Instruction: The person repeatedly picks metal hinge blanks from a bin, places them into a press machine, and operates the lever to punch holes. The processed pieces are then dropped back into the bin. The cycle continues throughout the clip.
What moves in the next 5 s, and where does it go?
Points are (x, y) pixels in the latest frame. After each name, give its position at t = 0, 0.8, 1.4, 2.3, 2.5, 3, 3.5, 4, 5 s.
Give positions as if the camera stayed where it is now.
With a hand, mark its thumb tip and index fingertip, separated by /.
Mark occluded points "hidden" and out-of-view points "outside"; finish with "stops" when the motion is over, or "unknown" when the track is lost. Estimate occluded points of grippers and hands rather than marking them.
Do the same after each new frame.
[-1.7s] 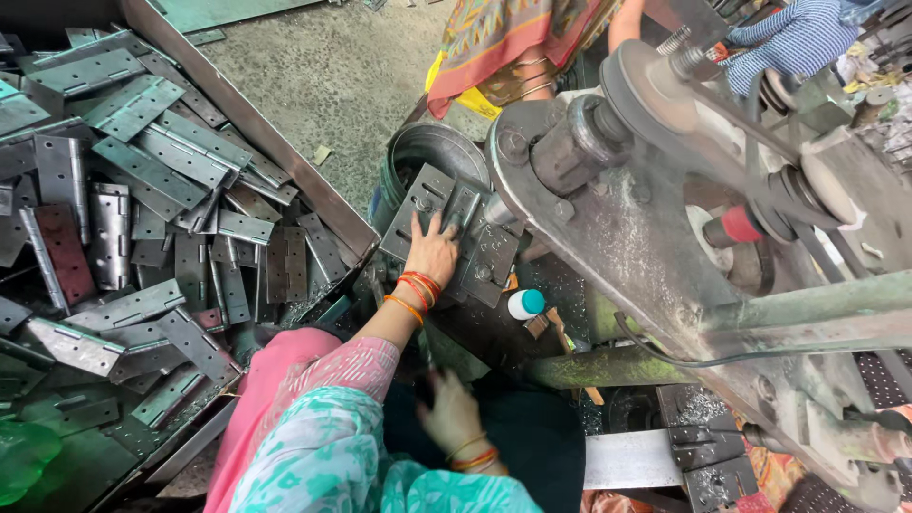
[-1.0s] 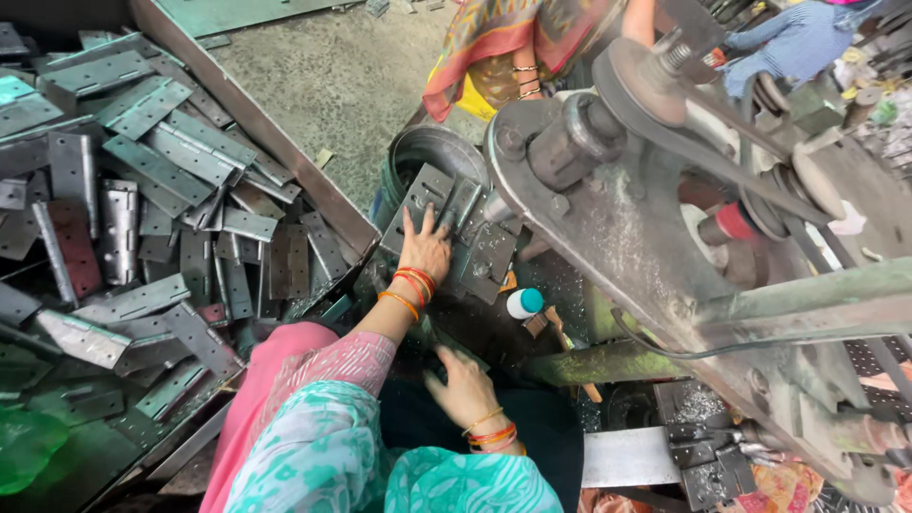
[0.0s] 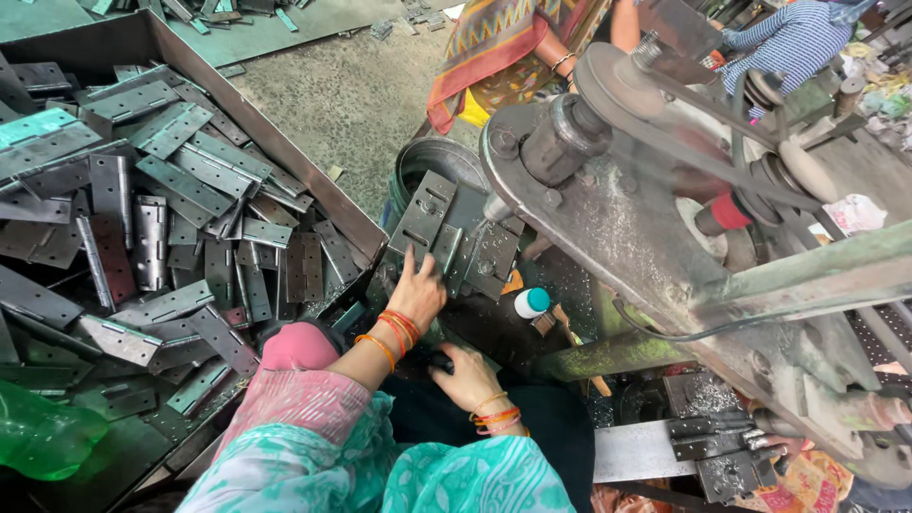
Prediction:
press lever with black handle: (442, 362) (462, 375) (462, 375) (443, 364) (435, 379) (442, 363) (441, 366) (437, 381) (440, 363)
steel hinge: (446, 254) (488, 272) (462, 263) (458, 237) (462, 230) (463, 217) (463, 216) (473, 205) hidden
left hand: (431, 301)/(428, 294) (455, 252)/(459, 237) (438, 292)/(439, 267) (447, 268)/(443, 260) (448, 260)/(446, 255) (455, 251)/(451, 247) (452, 262)/(447, 251) (461, 246)/(459, 235) (291, 297)/(266, 272)
right hand: (431, 370)/(439, 347) (510, 288)/(516, 282) (449, 332)/(457, 304) (437, 384)/(443, 353) (421, 401)/(429, 368) (433, 380)/(441, 349) (434, 382)/(441, 352) (425, 401)/(432, 370) (433, 364)/(438, 345)

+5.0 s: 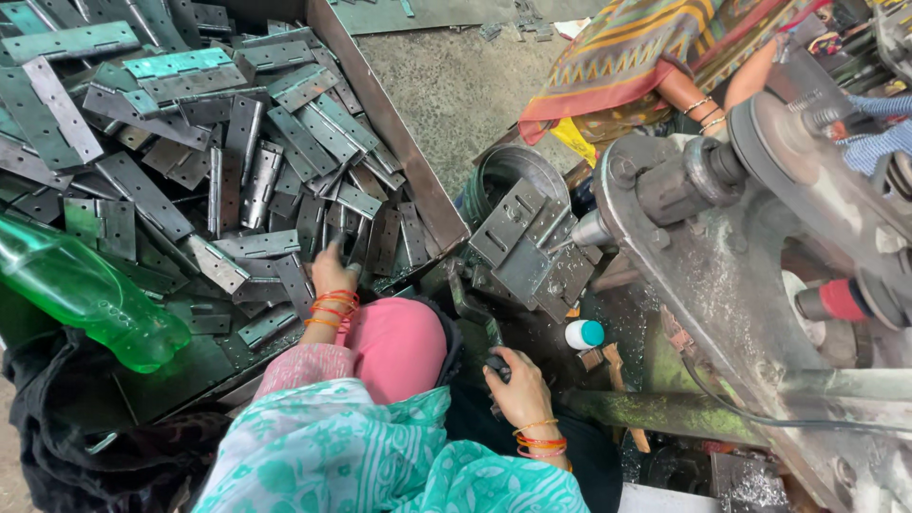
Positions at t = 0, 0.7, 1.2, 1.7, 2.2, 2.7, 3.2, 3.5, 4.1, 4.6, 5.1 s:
press lever with black handle: (497, 368) (520, 384) (520, 384) (520, 384) (517, 372) (477, 383) (476, 383) (494, 369) (485, 379) (476, 380) (492, 367)
steel hinge: (342, 239) (454, 304) (533, 303) (528, 289) (541, 229) (546, 227) (541, 233) (544, 230) (547, 229) (555, 218) (528, 250)
left hand: (355, 266)/(339, 236) (432, 263)/(458, 230) (546, 265)/(561, 238) (508, 305)/(509, 278) (500, 285)/(506, 269) (504, 287)/(505, 270) (515, 270)/(515, 262) (520, 266)/(517, 260) (525, 271)/(520, 259) (533, 254)/(531, 242) (504, 290)/(498, 286)
right hand: (486, 367)/(493, 349) (529, 322)/(505, 311) (548, 333)/(523, 320) (534, 317)/(524, 313) (504, 362)/(511, 341) (450, 404)/(462, 372) (452, 403)/(466, 373) (479, 385)/(493, 357) (470, 396)/(480, 366) (449, 405)/(462, 377) (476, 376)/(485, 354)

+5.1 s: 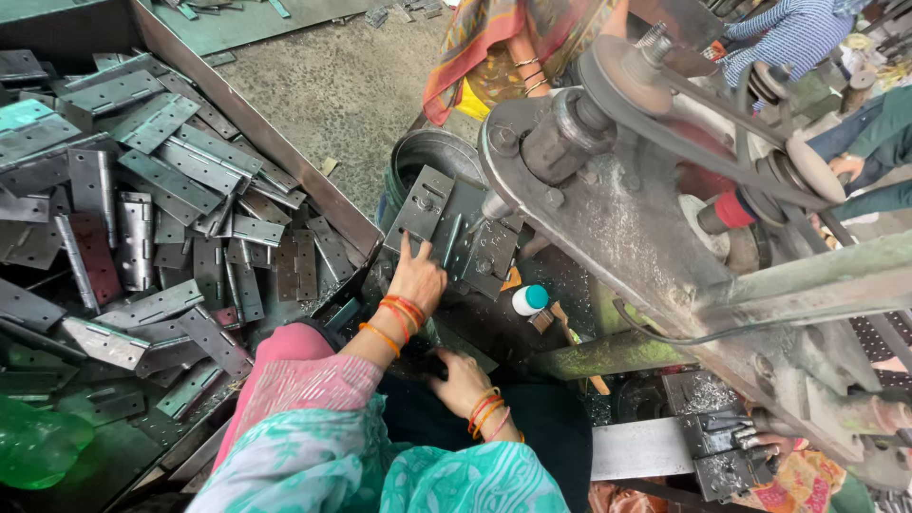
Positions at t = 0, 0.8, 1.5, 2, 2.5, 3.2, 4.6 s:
press lever with black handle: (436, 366) (462, 377) (462, 377) (433, 380) (430, 387) (431, 382) (443, 367)
steel hinge: (449, 242) (483, 282) (460, 263) (455, 242) (461, 230) (464, 212) hidden
left hand: (435, 286)/(429, 284) (450, 264)/(454, 248) (438, 293)/(437, 270) (438, 282)/(439, 270) (442, 264)/(441, 256) (449, 265)/(447, 257) (402, 253)/(402, 220)
right hand: (426, 379)/(431, 355) (499, 299)/(507, 285) (457, 326)/(460, 300) (418, 405)/(421, 374) (414, 411)/(420, 381) (416, 408)/(421, 377) (434, 380)/(441, 352)

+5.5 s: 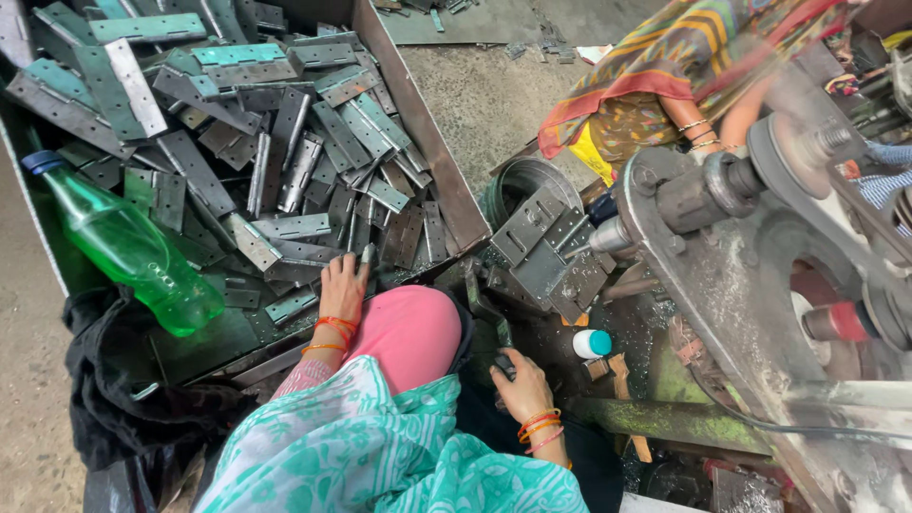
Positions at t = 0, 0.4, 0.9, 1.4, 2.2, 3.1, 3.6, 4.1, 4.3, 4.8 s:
press lever with black handle: (504, 366) (501, 363) (496, 366) (496, 368) (498, 365) (484, 378) stops
dark steel hinge: (346, 264) (370, 222) (552, 263) (570, 233) (569, 235) (578, 227) (570, 238) (564, 235) (570, 234) (573, 225)
left hand: (355, 280)/(364, 259) (364, 250)/(366, 215) (510, 282)/(522, 267) (532, 275)/(532, 265) (508, 298)/(531, 274) (525, 286)/(538, 267) (530, 273)/(531, 264) (535, 268)/(534, 263) (538, 271)/(534, 264) (543, 264)/(540, 252)
right hand: (493, 367)/(503, 349) (490, 367)/(500, 350) (488, 372)/(500, 353) (485, 374)/(496, 354) (488, 374)/(500, 353) (464, 400)/(477, 374) (461, 399)/(474, 374) (470, 393)/(483, 367) (460, 399)/(472, 373) (464, 398)/(477, 372)

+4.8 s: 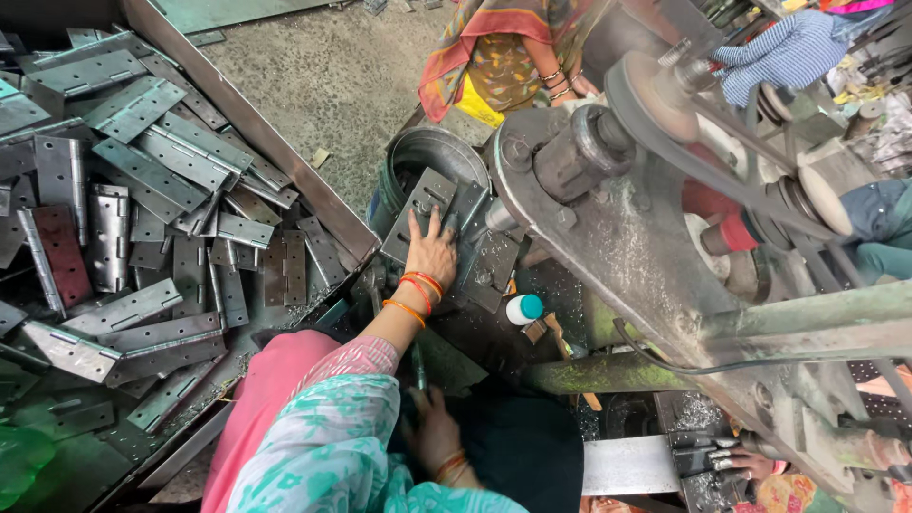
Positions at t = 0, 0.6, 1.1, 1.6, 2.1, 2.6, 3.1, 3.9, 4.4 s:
press lever with black handle: (420, 395) (429, 377) (431, 373) (446, 406) (446, 406) (423, 394) (425, 393) (421, 392) (418, 400)
dark steel hinge: (467, 211) (449, 242) (455, 264) (473, 296) (453, 265) (460, 250) (462, 235) (459, 232) (464, 224)
left hand: (453, 255)/(449, 242) (434, 287)/(429, 282) (433, 293)/(432, 282) (438, 276)/(453, 264) (433, 313)/(433, 279) (433, 287)/(438, 271) (439, 272)/(437, 264) (442, 272)/(438, 266) (448, 264)/(446, 258)
right hand: (407, 418)/(415, 387) (421, 387)/(429, 360) (419, 379)/(433, 355) (495, 318)/(501, 313) (442, 328)/(449, 300) (406, 423)/(414, 388) (414, 410)/(421, 381) (402, 419)/(410, 387) (406, 420)/(412, 390)

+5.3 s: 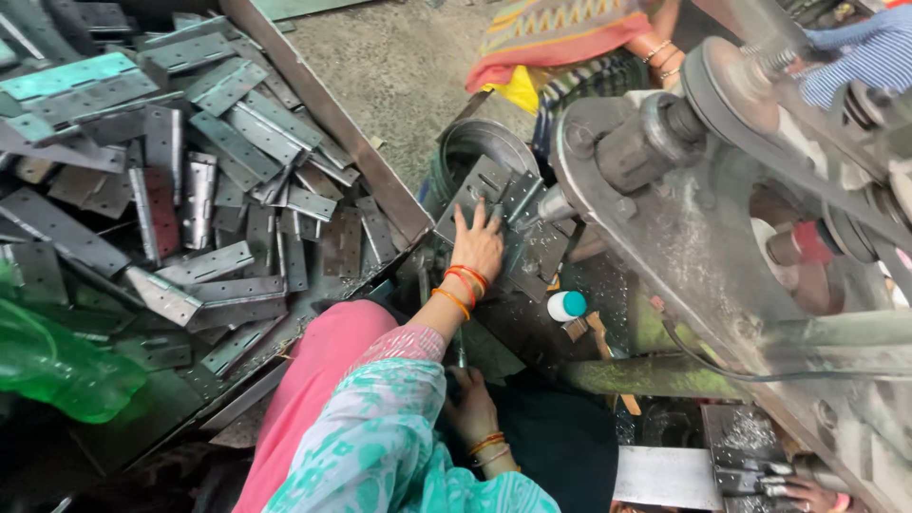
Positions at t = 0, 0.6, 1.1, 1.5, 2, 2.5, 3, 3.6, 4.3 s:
brownish steel hinge: (341, 241) (328, 253) (331, 241) (489, 266) (492, 239) (505, 218) (508, 212) (501, 215) (506, 203)
left hand: (496, 245)/(494, 232) (317, 278)/(304, 248) (324, 259)/(308, 239) (445, 282)/(457, 265) (453, 284)/(458, 279) (463, 272)/(473, 262) (476, 259)/(471, 255) (481, 253)/(479, 247) (485, 248)/(481, 239)
right hand: (442, 397)/(451, 366) (457, 368)/(463, 350) (451, 367)/(458, 350) (451, 369)/(455, 351) (450, 371)/(456, 350) (435, 403)/(443, 373) stops

